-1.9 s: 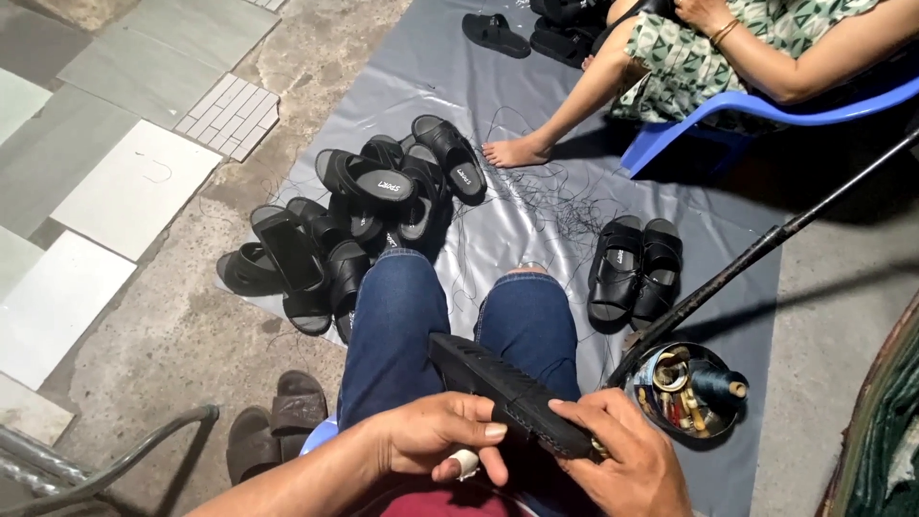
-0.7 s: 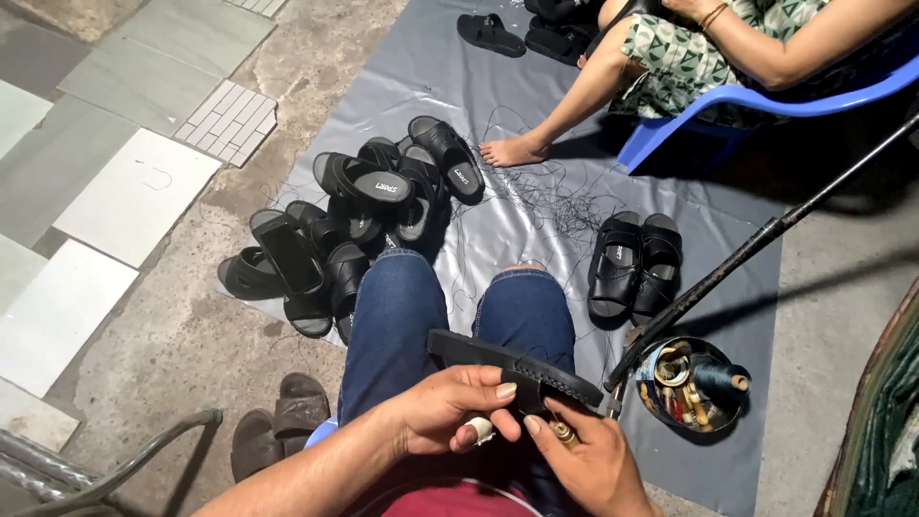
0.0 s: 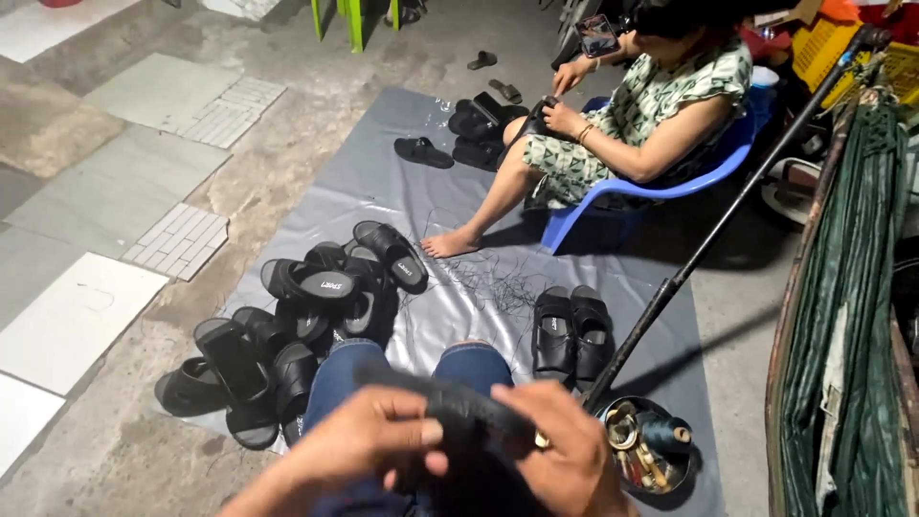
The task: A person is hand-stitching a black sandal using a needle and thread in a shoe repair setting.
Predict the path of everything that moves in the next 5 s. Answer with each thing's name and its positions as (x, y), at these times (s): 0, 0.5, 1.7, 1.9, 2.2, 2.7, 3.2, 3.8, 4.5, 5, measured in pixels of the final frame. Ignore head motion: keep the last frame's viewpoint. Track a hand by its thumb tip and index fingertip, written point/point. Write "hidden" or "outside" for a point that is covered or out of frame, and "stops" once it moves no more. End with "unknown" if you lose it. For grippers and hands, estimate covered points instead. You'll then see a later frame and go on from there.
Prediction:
black sandal: (448, 409) (437, 428) (461, 417) (418, 442) (400, 449) (397, 439) (389, 426) (405, 417) stops
stitching awl: (541, 439) (530, 465) (531, 494) outside outside outside (465, 493) (439, 460) stops
left hand: (444, 434)/(448, 448) (431, 457)/(415, 460) outside outside (318, 466)/(321, 424) outside/(387, 494) (393, 501)/(383, 470) (411, 491)/(400, 464) stops
right hand: (495, 445)/(502, 397) (488, 451)/(486, 416) (496, 469)/(513, 456) outside/(456, 485) (442, 516)/(442, 507) outside/(430, 483) (429, 509)/(431, 461) (453, 468)/(431, 461) stops

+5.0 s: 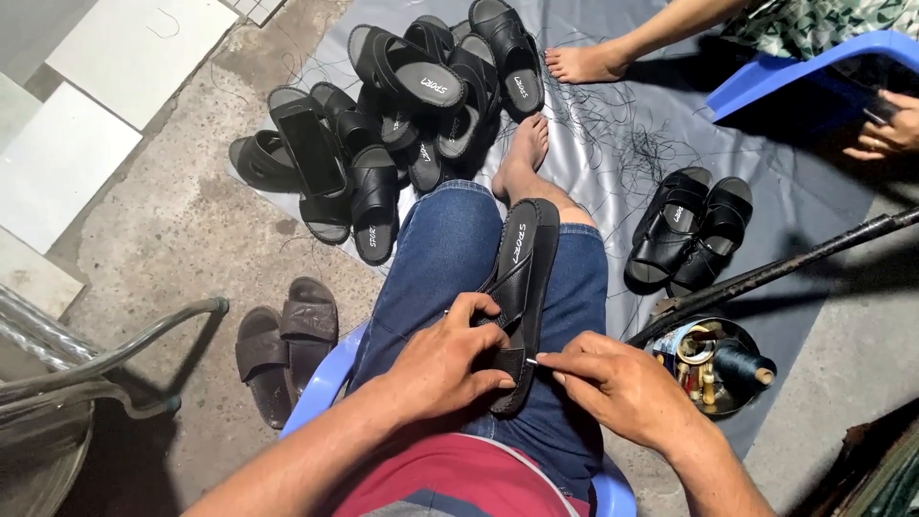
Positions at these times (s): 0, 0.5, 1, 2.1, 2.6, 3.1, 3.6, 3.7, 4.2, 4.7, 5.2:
left hand: (509, 386)/(501, 350) (509, 386)/(501, 351) (509, 386)/(501, 349) (522, 383)/(507, 353) (517, 375)/(521, 349) (474, 346)/(487, 346) (498, 374)/(528, 350) (498, 353)/(504, 343) (505, 347)/(500, 323) stops
right hand: (563, 380)/(535, 359) (564, 378)/(533, 362) (564, 378)/(530, 361) (551, 385)/(536, 361) (534, 369)/(544, 365) (530, 367)/(526, 350) (538, 387)/(533, 364) (538, 382)/(534, 358) (536, 380)/(535, 355) (534, 370)/(534, 353) (526, 364)/(530, 354)

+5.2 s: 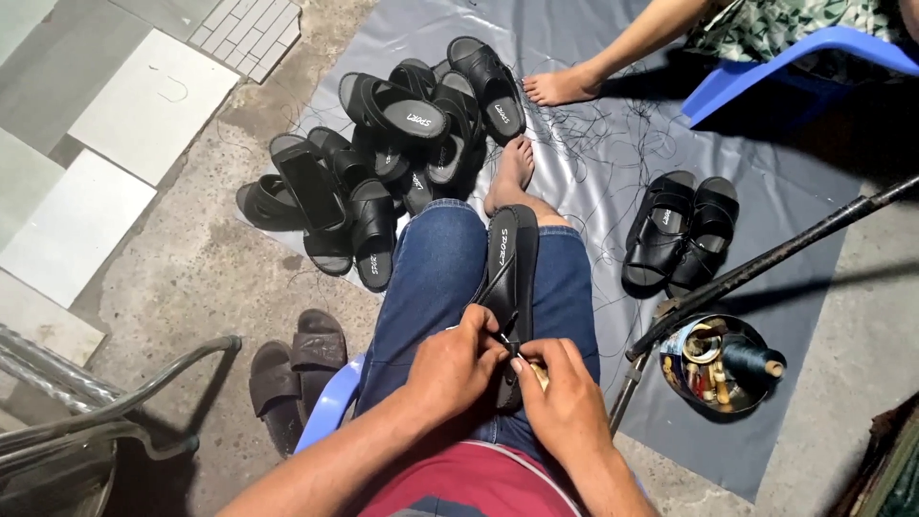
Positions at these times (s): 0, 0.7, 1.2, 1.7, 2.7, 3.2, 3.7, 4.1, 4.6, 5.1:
stitching awl: (530, 365) (553, 381) (566, 381) (564, 359) (555, 362) (550, 364) (559, 366) (588, 396) (548, 362) (534, 359)
left hand: (498, 353)/(490, 330) (491, 357)/(524, 327) (520, 377)/(526, 336) (501, 353)/(503, 353) (468, 372)/(468, 349) (426, 266)/(464, 282) (471, 333)/(497, 321) (393, 303)/(391, 332) (510, 389)/(498, 338) (512, 393)/(481, 353)
right hand: (520, 365)/(523, 356) (563, 409)/(538, 367) (581, 391)/(548, 348) (531, 352)/(525, 362) (551, 381)/(545, 341) (523, 359)/(518, 352) (527, 362)/(525, 356) (556, 396)/(548, 387) (564, 377)/(534, 357) (552, 365)/(520, 354)

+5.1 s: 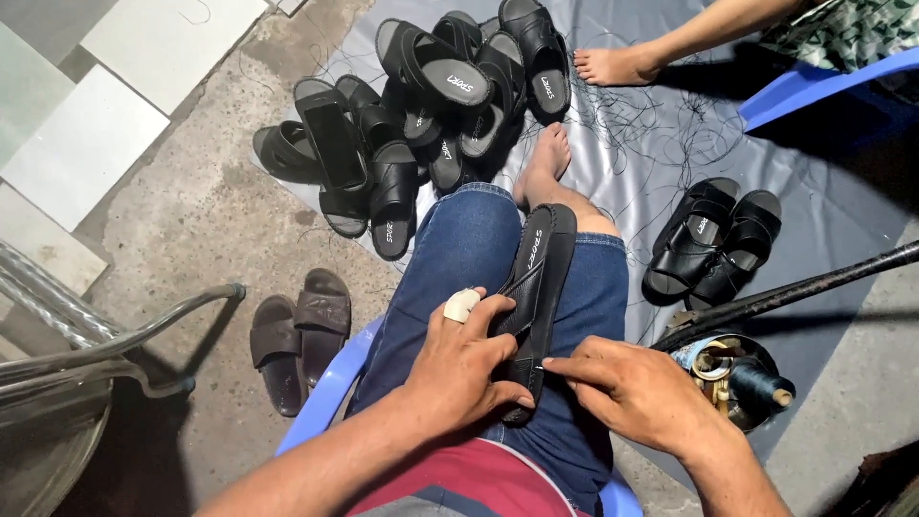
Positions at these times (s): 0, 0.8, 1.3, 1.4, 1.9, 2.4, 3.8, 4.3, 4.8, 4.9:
stitching awl: (560, 375) (556, 378) (555, 376) (554, 374) (550, 372) (551, 375) (546, 374) (617, 403) (613, 420) (594, 396)
left hand: (530, 406)/(502, 358) (542, 410)/(513, 371) (540, 410)/(532, 351) (540, 407)/(533, 348) (544, 404)/(535, 346) (461, 382)/(486, 364) (508, 376)/(514, 368) (503, 359)/(530, 347) (543, 379)/(548, 376) (536, 377)/(540, 376)
right hand: (579, 385)/(545, 366) (559, 398)/(548, 370) (575, 396)/(549, 369) (574, 390)/(549, 367) (556, 384)/(547, 363) (556, 392)/(550, 366) (551, 388)/(550, 362) (630, 419)/(598, 364) (578, 429)/(585, 351) (566, 387)/(554, 364)

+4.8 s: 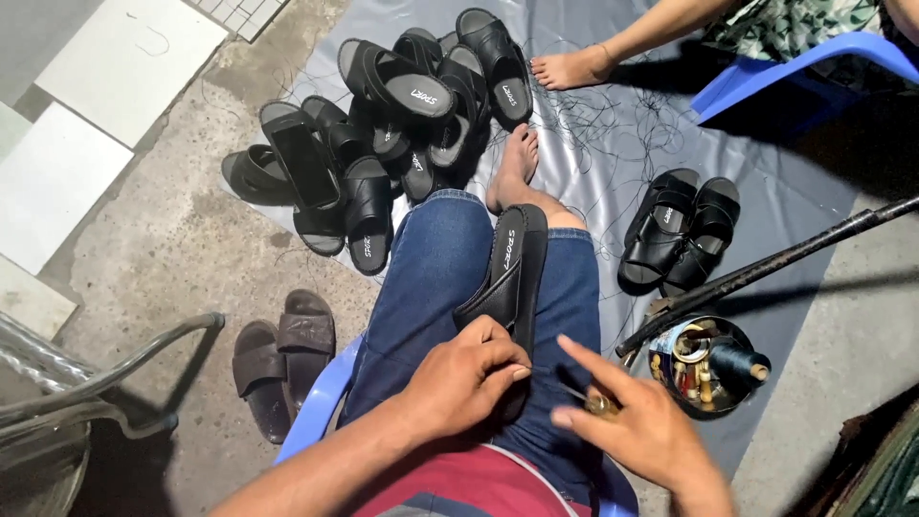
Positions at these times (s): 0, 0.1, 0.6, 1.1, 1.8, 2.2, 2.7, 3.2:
stitching awl: (593, 404) (572, 382) (584, 378) (579, 373) (570, 366) (569, 364) (548, 359) (535, 363)
left hand: (522, 371)/(527, 367) (515, 369)/(519, 368) (491, 393)/(509, 385) (492, 382)/(492, 357) (512, 405)/(505, 329) (478, 347)/(512, 334) (502, 380)/(500, 346) (508, 373)/(492, 360)
right hand: (561, 417)/(561, 341) (544, 377)/(532, 356) (547, 380)/(550, 384) (600, 375)/(596, 338) (542, 363)/(535, 361) (538, 360)/(536, 363) (563, 377)/(538, 345) (567, 376)/(528, 357)

